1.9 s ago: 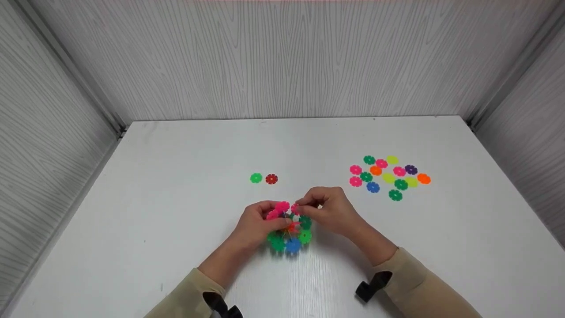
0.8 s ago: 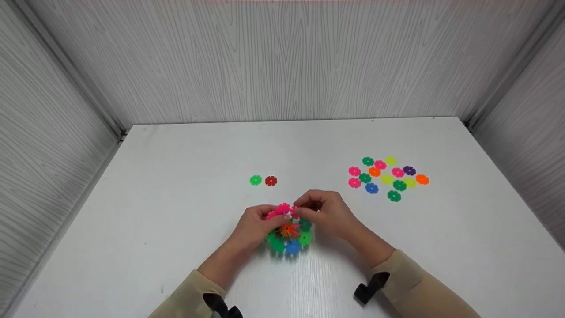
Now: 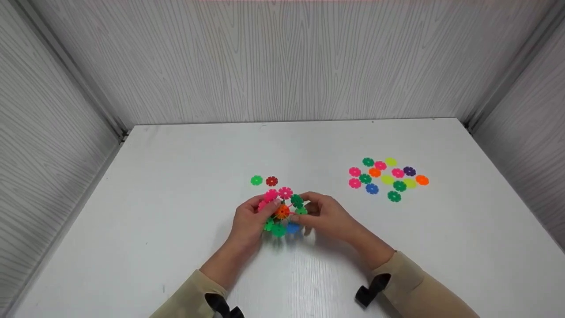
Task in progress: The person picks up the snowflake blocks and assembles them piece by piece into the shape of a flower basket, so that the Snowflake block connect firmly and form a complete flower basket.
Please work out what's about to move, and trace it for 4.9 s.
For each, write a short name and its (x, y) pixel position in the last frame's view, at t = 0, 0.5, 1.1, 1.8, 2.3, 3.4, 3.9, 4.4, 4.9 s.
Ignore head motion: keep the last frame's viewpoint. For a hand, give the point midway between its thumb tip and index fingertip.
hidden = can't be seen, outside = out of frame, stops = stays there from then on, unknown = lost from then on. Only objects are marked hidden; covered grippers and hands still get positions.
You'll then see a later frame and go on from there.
multicolored snowflake block basket: (283, 213) (288, 216) (290, 213) (295, 209) (294, 200) (293, 204) (290, 204) (281, 207) (282, 213)
pink snowflake block: (285, 193) (292, 197) (291, 193) (300, 190) hidden hidden hidden hidden hidden
left hand: (274, 195) (278, 195) (281, 196) (277, 197) (274, 192) (277, 191) (273, 187) (269, 185) (272, 189)
right hand: (288, 206) (288, 205) (290, 205) (301, 201) (302, 192) (297, 201) (295, 204) (314, 188) (348, 175)

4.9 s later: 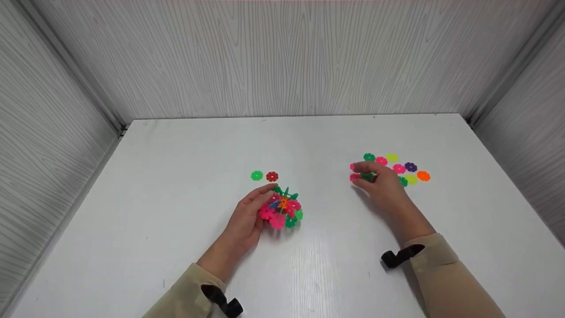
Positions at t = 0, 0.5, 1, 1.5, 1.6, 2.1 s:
multicolored snowflake block basket: (282, 208) (282, 213) (285, 219) (288, 219) (289, 220) hidden
pink snowflake block: (355, 178) (354, 182) (340, 190) (307, 195) (304, 197) hidden
left hand: (272, 184) (276, 188) (284, 195) (288, 197) (289, 198) unknown
right hand: (349, 170) (349, 176) (331, 185) (303, 189) (301, 190) unknown

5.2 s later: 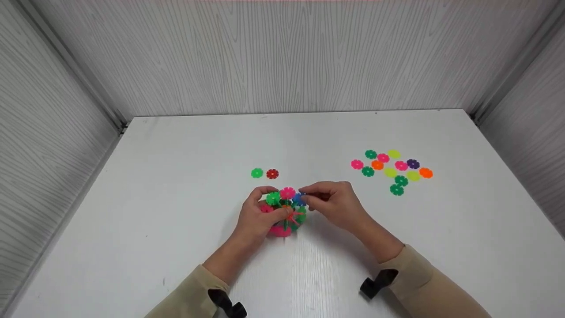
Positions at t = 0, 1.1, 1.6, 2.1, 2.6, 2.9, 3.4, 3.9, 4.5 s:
pink snowflake block: (288, 193) (286, 198) (276, 191) (271, 188) (271, 189) (271, 189) (271, 188) (274, 190) (276, 192)
blue snowflake block: (299, 200) (300, 200) (290, 192) (286, 188) (285, 188) (286, 188) (286, 186) (289, 188) (291, 189)
dark green snowflake block: (396, 189) (396, 189) (396, 189) (396, 189) (395, 189) (378, 186) (312, 194) (305, 197) (303, 199)
right hand: (295, 192) (297, 192) (324, 171) (391, 171) (389, 185) (372, 182) (307, 189) (300, 194) (298, 197)

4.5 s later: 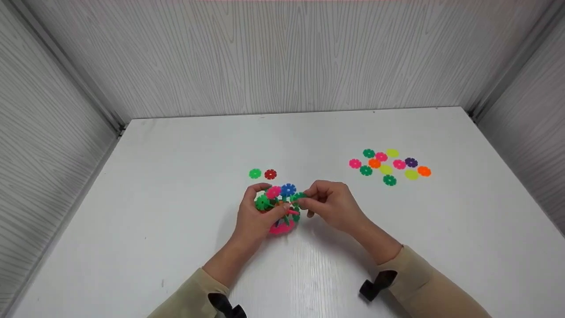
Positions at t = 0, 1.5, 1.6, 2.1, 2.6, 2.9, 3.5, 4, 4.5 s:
multicolored snowflake block basket: (279, 210) (279, 210) (281, 210) (294, 222) (284, 208) (280, 205) (279, 205) (280, 207) (282, 209)
pink snowflake block: (274, 193) (275, 195) (275, 194) (277, 211) (266, 201) (261, 198) (260, 202) (262, 204) (266, 207)
blue snowflake block: (289, 190) (290, 192) (289, 191) (288, 202) (274, 189) (269, 187) (267, 190) (268, 191) (272, 195)
dark green snowflake block: (300, 200) (300, 202) (300, 201) (302, 205) (288, 187) (284, 184) (281, 186) (282, 187) (285, 190)
dark green snowflake block: (389, 180) (389, 180) (389, 180) (389, 180) (390, 180) (390, 180) (382, 181) (311, 187) (297, 196)
left hand: (277, 190) (279, 191) (279, 190) (289, 201) (278, 192) (274, 189) (273, 191) (276, 192) (279, 195)
right hand: (296, 198) (296, 197) (296, 195) (297, 194) (362, 162) (384, 170) (373, 178) (308, 184) (295, 192)

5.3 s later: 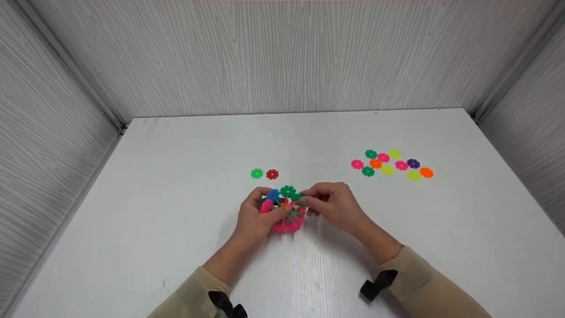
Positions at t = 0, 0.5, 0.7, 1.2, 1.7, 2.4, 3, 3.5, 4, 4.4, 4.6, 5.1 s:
dark green snowflake block: (287, 191) (290, 189) (292, 192) (285, 195) (274, 188) (273, 187) (272, 188) (274, 191) stops
dark green snowflake block: (298, 199) (301, 194) (302, 192) (298, 194) (287, 184) (286, 184) (285, 183) (286, 186) stops
dark green snowflake block: (368, 171) (368, 171) (368, 171) (368, 171) (368, 171) (368, 172) (353, 180) (306, 192) stops
right hand: (296, 196) (299, 193) (302, 190) (311, 178) (361, 161) (361, 167) (345, 175) (305, 185) (303, 189) stops

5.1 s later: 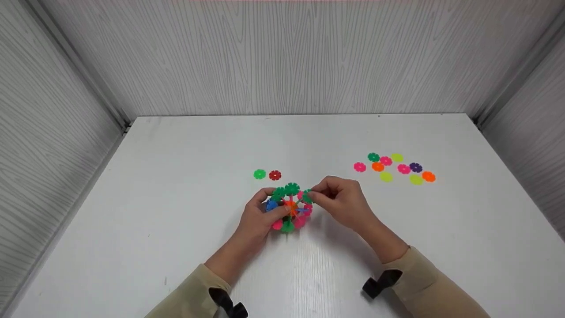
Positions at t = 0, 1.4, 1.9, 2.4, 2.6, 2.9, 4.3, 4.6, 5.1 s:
multicolored snowflake block basket: (290, 208) (284, 204) (284, 204) (286, 199) (285, 199) (285, 197) (281, 195) (280, 193) (282, 189)
blue snowflake block: (272, 205) (265, 201) (266, 201) (270, 198) (269, 197) (269, 197) stops
dark green snowflake block: (279, 193) (271, 190) (272, 189) (274, 186) (274, 185) (273, 184) (267, 184) (266, 182) (267, 179)
dark green snowflake block: (292, 189) (284, 185) (285, 184) (285, 180) (284, 179) (284, 177) (276, 175) (275, 174) (275, 171)
dark green snowflake block: (308, 196) (299, 191) (299, 190) (300, 184) (300, 183) (299, 181) (291, 176) (291, 175) (291, 170)
pink snowflake block: (360, 167) (359, 166) (356, 172) (325, 185) (315, 190) (311, 192) (300, 186) (299, 185) (300, 179)
yellow snowflake block: (387, 177) (387, 177) (387, 177) (387, 177) (387, 177) (387, 177) (387, 177) (383, 179) (352, 183)
left hand: (284, 196) (277, 191) (277, 192) (276, 189) (276, 189) (276, 187) (271, 187) stops
right hand: (305, 191) (355, 159) (351, 165) (325, 179) (316, 184) (310, 188) (372, 173) (365, 179) (329, 184)

